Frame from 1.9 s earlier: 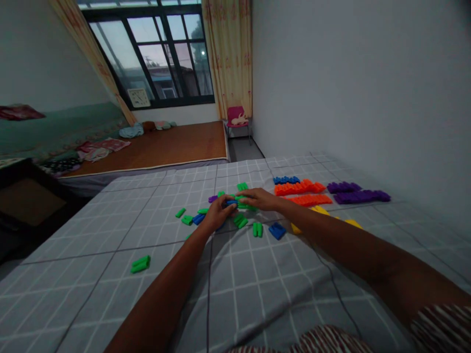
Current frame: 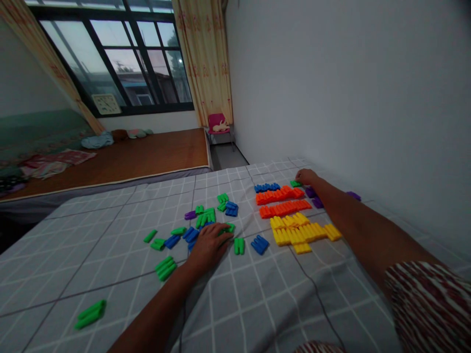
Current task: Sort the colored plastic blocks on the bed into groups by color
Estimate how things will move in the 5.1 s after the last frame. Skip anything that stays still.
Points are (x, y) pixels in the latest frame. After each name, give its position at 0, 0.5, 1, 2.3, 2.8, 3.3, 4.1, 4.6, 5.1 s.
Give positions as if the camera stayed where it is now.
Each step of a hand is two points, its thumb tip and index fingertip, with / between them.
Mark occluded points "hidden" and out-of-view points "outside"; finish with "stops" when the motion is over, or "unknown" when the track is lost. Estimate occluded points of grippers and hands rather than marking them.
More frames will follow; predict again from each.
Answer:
green plastic block: hidden hidden hidden (252, 187) hidden hidden (301, 184) stops
green plastic block: hidden hidden hidden hidden hidden hidden (207, 219) (285, 174) (290, 180)
left hand: (228, 242)/(235, 237) (228, 242)/(234, 237) (211, 234)/(220, 231) (193, 232)/(201, 230) (195, 230)/(201, 229) (184, 224)/(189, 219) (189, 228)/(194, 227) stops
right hand: (296, 180)/(298, 180) (292, 182)/(293, 179) (255, 195)/(252, 195) (254, 187)/(252, 185) unknown

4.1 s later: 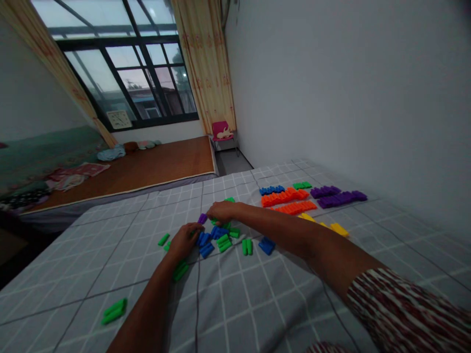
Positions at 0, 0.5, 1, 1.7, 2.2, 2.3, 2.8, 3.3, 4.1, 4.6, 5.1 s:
green plastic block: (216, 222) (289, 176) (295, 181) stops
green plastic block: hidden (229, 202) (229, 202) (228, 200) (246, 205) (243, 203) (285, 171) (301, 177) (302, 181) stops
left hand: (199, 231)/(204, 230) (199, 231)/(203, 230) (199, 232)/(204, 230) (201, 235)/(207, 233) (201, 234)/(207, 232) (202, 234)/(207, 232) (201, 233)/(206, 231) (201, 233)/(206, 231) (206, 228)/(211, 225) (191, 239)/(197, 234) (217, 241)/(225, 237)
right hand: (219, 224)/(213, 222) (287, 174)/(290, 174) (293, 178)/(298, 180) (234, 201)/(228, 201) (246, 201)/(242, 199) (245, 207)/(241, 202) (282, 176)/(282, 173) (298, 179)/(302, 176) (265, 190)/(263, 188) (236, 230)/(229, 228) (236, 211)/(235, 206)

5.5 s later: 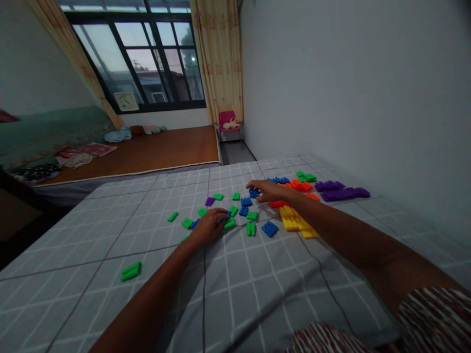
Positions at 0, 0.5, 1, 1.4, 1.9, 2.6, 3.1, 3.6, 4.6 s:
blue plastic block: (254, 193) (323, 201) (406, 212) (361, 213) (353, 209) (344, 211) stops
blue plastic block: hidden hidden hidden hidden hidden (235, 209) (224, 214) (266, 207) (309, 187)
left hand: (224, 222)/(231, 218) (224, 224)/(230, 217) (224, 225)/(227, 216) (224, 225)/(228, 215) (224, 223)/(230, 217) (222, 215)/(227, 208) (210, 215)/(216, 209) (209, 215)/(215, 211) (270, 216)/(270, 202)
right hand: (260, 199)/(248, 189) (348, 205)/(330, 202) (406, 215)/(400, 206) (369, 213)/(359, 208) (353, 215)/(341, 203) (348, 203)/(340, 198) (234, 216)/(222, 214) (264, 210)/(260, 200) (302, 190)/(303, 184)

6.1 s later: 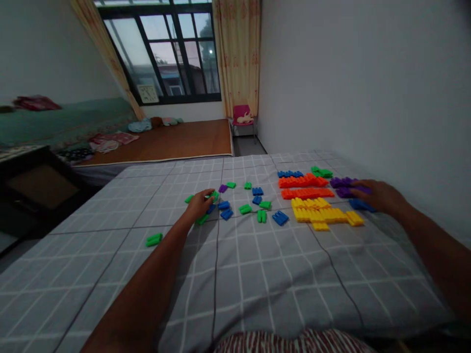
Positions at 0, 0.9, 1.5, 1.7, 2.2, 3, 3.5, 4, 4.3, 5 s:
blue plastic block: (224, 206) (282, 189) (357, 196) (359, 199) (357, 201) hidden hidden hidden hidden hidden
blue plastic block: (258, 191) (258, 191) (258, 191) (258, 191) (258, 191) (313, 181) (374, 201) (377, 201) (377, 201) hidden
blue plastic block: (280, 218) (280, 218) (280, 218) (280, 218) (280, 218) (280, 218) (280, 218) (278, 216) (281, 218) (378, 195)
left hand: (216, 198)/(215, 190) (211, 200)/(213, 195) (210, 199)/(212, 195) (211, 200)/(212, 195) (218, 206)/(220, 198) stops
right hand: (347, 192)/(346, 189) (282, 186)/(274, 183) (354, 198)/(356, 196) (355, 198)/(358, 200) (283, 190)/(279, 189) (313, 189)/(310, 178) (374, 194)/(375, 196) (277, 221)/(281, 215) (283, 224)/(279, 211) (372, 198)/(372, 195)

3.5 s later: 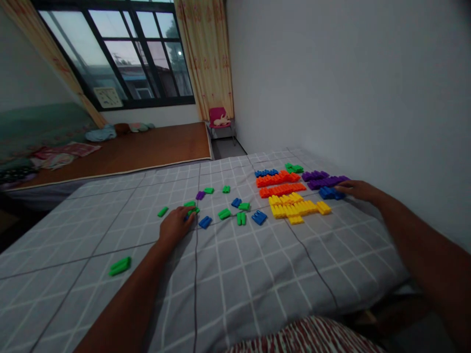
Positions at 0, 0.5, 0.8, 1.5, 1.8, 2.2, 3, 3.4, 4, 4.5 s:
blue plastic block: (259, 218) (256, 217) (259, 219) (339, 185) (337, 190) hidden hidden hidden hidden hidden
blue plastic block: (205, 222) (205, 222) (205, 222) (205, 222) (205, 222) (205, 222) (233, 215) (332, 180) hidden hidden
blue plastic block: (186, 219) (186, 219) (186, 219) (186, 219) (186, 219) (186, 219) (190, 210) (192, 206) (251, 202) (297, 190)
left hand: (194, 213)/(194, 209) (190, 215)/(194, 211) (191, 214)/(194, 210) (193, 213)/(193, 208) (191, 213)/(193, 209) (178, 207)/(186, 201) (196, 212)/(198, 207) (189, 209)/(190, 200) (246, 209)/(245, 200) (271, 218)/(275, 202)
right hand: (335, 184)/(337, 185) (255, 223)/(259, 216) (261, 225)/(256, 212) (334, 188)/(335, 185) (335, 183)/(338, 183) (256, 195)/(253, 195) (236, 223)/(224, 215) (326, 188)/(318, 178) (338, 183)/(330, 180) (293, 194)/(288, 185)

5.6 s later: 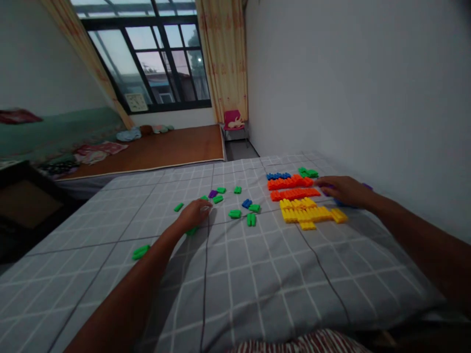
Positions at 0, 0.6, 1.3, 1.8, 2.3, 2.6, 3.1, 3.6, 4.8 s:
blue plastic block: (247, 204) (245, 204) (247, 204) (250, 199) (376, 189) (368, 194) hidden hidden hidden
purple plastic block: (213, 194) (213, 194) (213, 194) (213, 194) (213, 194) (213, 194) (213, 194) (213, 194) (340, 174)
right hand: (322, 190)/(314, 187) (250, 212)/(247, 209) (258, 197)/(251, 196) (255, 206)/(247, 199) (377, 193)/(365, 184) (372, 197)/(356, 186) (360, 184)/(349, 179) (224, 200)/(217, 197) (342, 173)/(341, 169)

